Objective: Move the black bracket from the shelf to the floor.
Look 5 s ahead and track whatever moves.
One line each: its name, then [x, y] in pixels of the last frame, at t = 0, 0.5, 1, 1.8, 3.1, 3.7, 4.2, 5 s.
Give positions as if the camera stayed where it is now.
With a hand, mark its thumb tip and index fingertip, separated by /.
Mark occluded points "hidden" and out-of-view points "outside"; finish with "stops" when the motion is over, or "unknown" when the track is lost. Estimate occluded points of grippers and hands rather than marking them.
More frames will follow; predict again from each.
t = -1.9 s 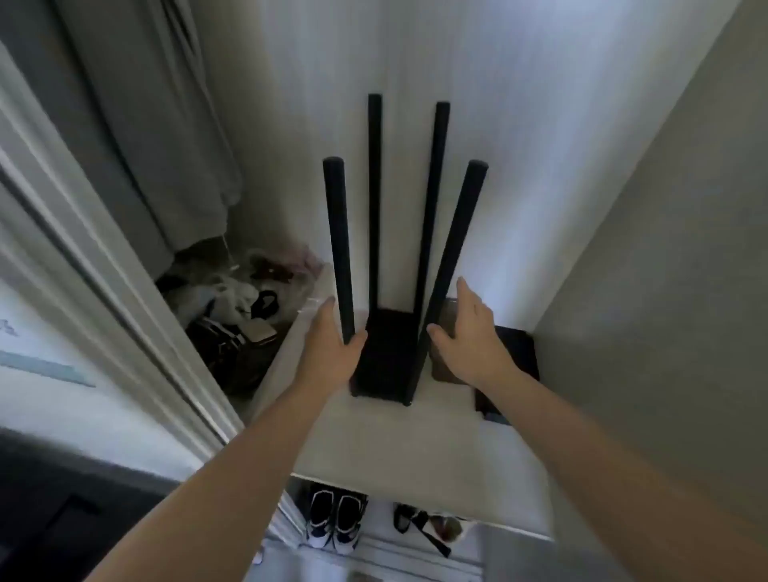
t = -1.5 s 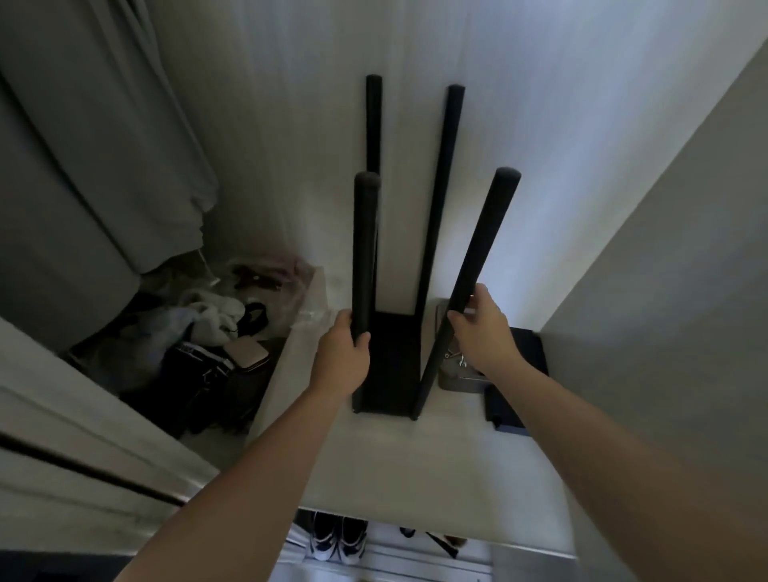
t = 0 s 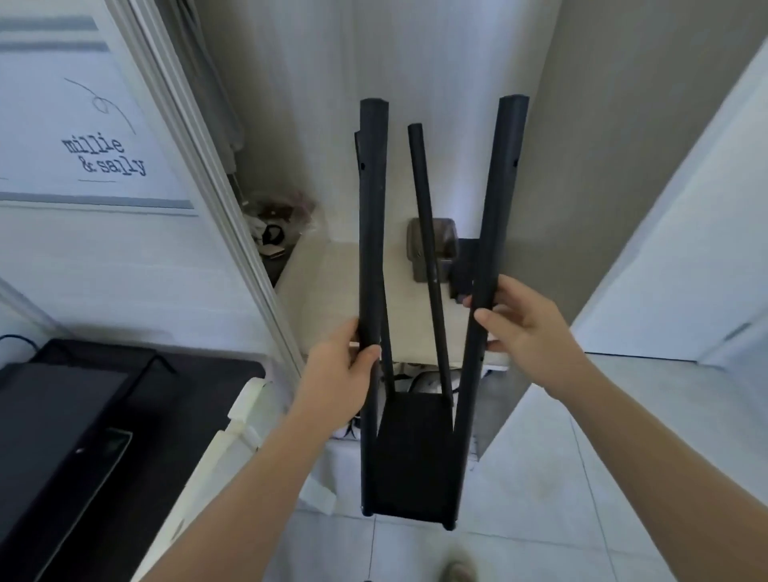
black four-post bracket: [422, 336] [458, 520] outside outside outside outside outside outside
left hand: [372, 343]/[376, 322] [390, 534]/[405, 517] outside unknown
right hand: [477, 310]/[467, 287] [539, 581]/[537, 543] outside outside outside outside outside outside

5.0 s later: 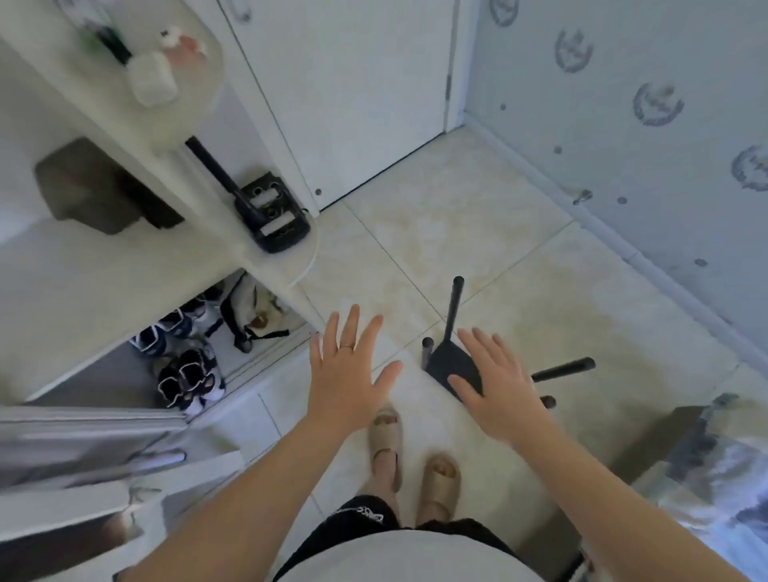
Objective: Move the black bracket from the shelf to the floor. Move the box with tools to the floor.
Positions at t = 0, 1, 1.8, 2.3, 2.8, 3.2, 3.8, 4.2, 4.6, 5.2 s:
translucent box with tools: [84, 186] [84, 186] [84, 186] [84, 183] [64, 217] [105, 285] [219, 345] [382, 448] [468, 538] [491, 498]
left hand: [394, 359]/[376, 315] outside [31, 216]/[48, 243] [67, 209]/[70, 211] [14, 248]/[14, 235] [24, 285]/[49, 274] [155, 306]/[169, 294] [323, 413]/[327, 406] [428, 496]/[432, 500] [488, 474]/[489, 467]
right hand: [451, 372]/[463, 325] [59, 327]/[52, 279] [74, 195]/[102, 177] [90, 187]/[107, 181] [71, 186]/[101, 172] [106, 225]/[134, 212] [250, 336]/[242, 342] [438, 488]/[429, 488] outside [514, 538]/[518, 540]

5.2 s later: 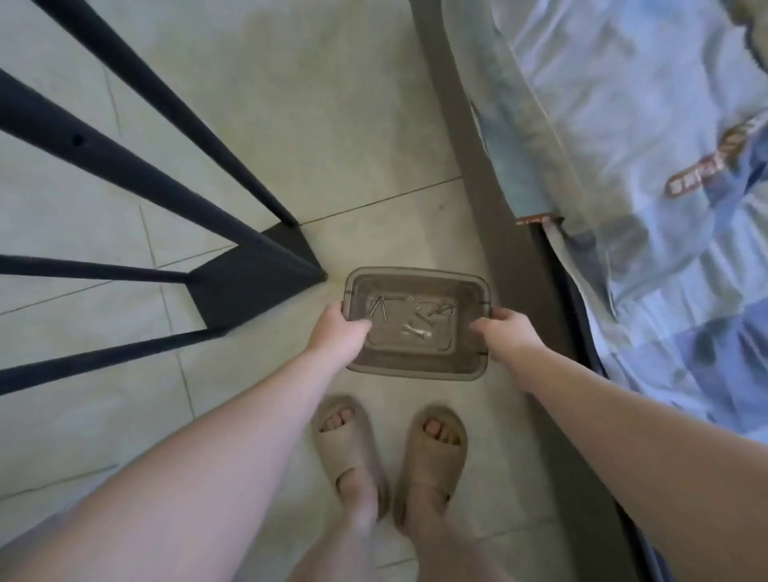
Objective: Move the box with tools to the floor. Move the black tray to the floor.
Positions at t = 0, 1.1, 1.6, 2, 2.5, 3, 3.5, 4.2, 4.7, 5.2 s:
translucent box with tools: [416, 323] [394, 298] stops
left hand: [367, 322]/[362, 312] [319, 376]/[278, 302] unknown
right hand: [474, 324]/[481, 314] [463, 372]/[474, 289] unknown

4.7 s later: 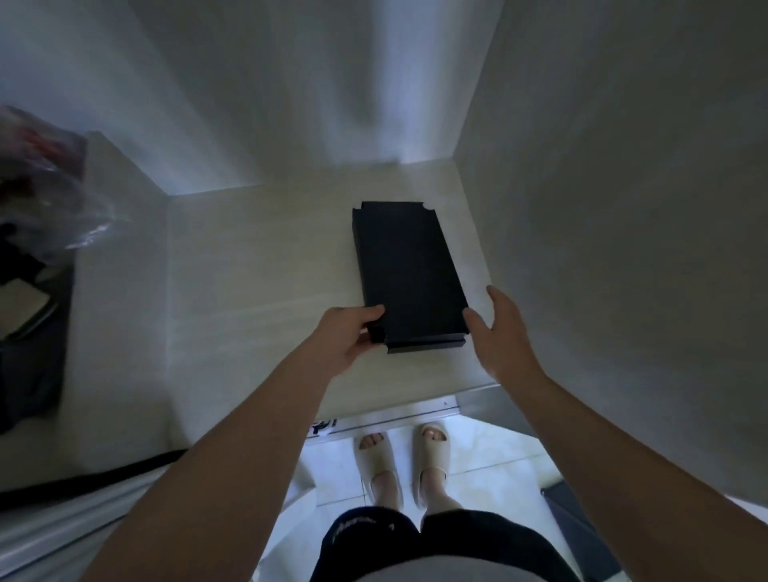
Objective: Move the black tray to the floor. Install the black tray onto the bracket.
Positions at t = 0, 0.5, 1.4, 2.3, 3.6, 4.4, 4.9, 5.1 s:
black four-post bracket: [583, 534] [583, 534] [583, 534] [583, 534] [583, 534] [583, 534] outside outside
black tray: [408, 272] [411, 360] outside [449, 469] [514, 501] stops
black tray: [409, 284] [411, 362] outside [448, 463] [508, 490] stops
left hand: [384, 313]/[386, 315] [374, 451]/[383, 443] outside [434, 512]/[437, 509] [515, 556]/[502, 530] outside outside outside
right hand: [467, 308]/[489, 286] [479, 418]/[474, 403] outside [475, 505]/[471, 501] [546, 563]/[556, 541] outside outside outside

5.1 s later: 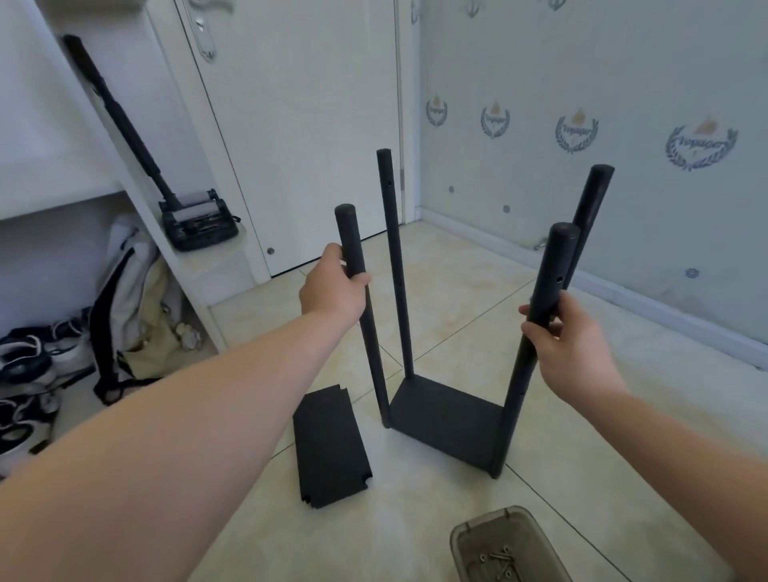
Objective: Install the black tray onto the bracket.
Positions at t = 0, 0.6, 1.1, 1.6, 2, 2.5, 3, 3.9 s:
black four-post bracket: [454, 342] [283, 395] [115, 539] [105, 520] [114, 515] [142, 532] stops
black tray: [331, 444] [331, 444] [331, 444] [331, 444] [331, 444] [331, 444] [331, 444] [417, 420]
left hand: [361, 270]/[351, 261] [41, 324]/[2, 306] outside outside outside outside [317, 510]/[299, 495] [405, 462]/[405, 447]
right hand: [527, 320]/[528, 305] [363, 327]/[352, 299] [169, 472]/[158, 439] [157, 463]/[149, 419] [159, 469]/[167, 431] [229, 533]/[249, 466] [334, 481]/[342, 441] [440, 439]/[446, 441]

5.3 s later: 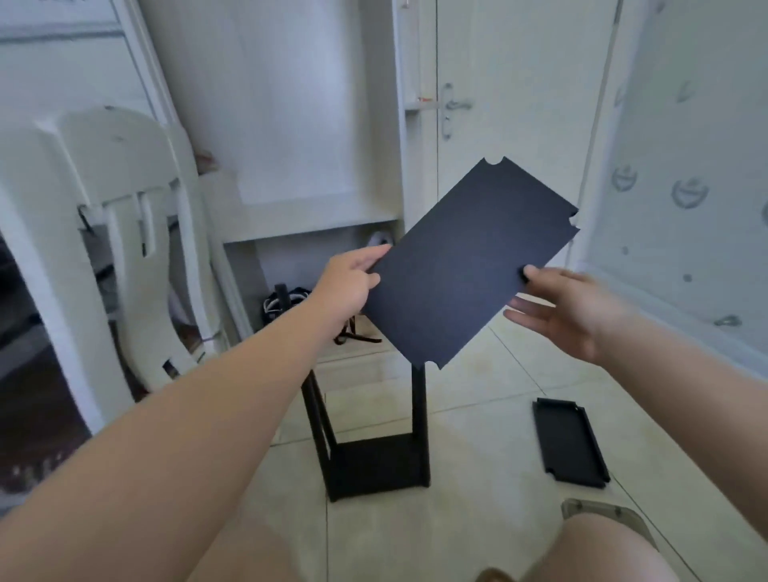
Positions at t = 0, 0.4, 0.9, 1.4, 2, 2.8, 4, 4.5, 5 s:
black four-post bracket: [372, 414] [372, 414] [372, 414] [372, 414] [372, 414] [372, 414] [372, 414] [376, 398] [382, 395]
black tray: [470, 262] [395, 262] [374, 266] [366, 274] [344, 282] [352, 286] [343, 296] [348, 296] [351, 293]
left hand: [368, 283]/[392, 249] [283, 274]/[286, 252] [338, 307]/[348, 320] [340, 291]/[343, 303] [321, 297]/[326, 312] [335, 300]/[338, 315] [326, 310]/[324, 324] stops
right hand: [523, 270]/[523, 276] [441, 268]/[444, 277] [397, 288]/[398, 292] [385, 287]/[385, 291] [362, 288]/[365, 296] [375, 290]/[376, 295] [411, 318]/[417, 316] [410, 327]/[411, 321] [424, 329]/[424, 323]

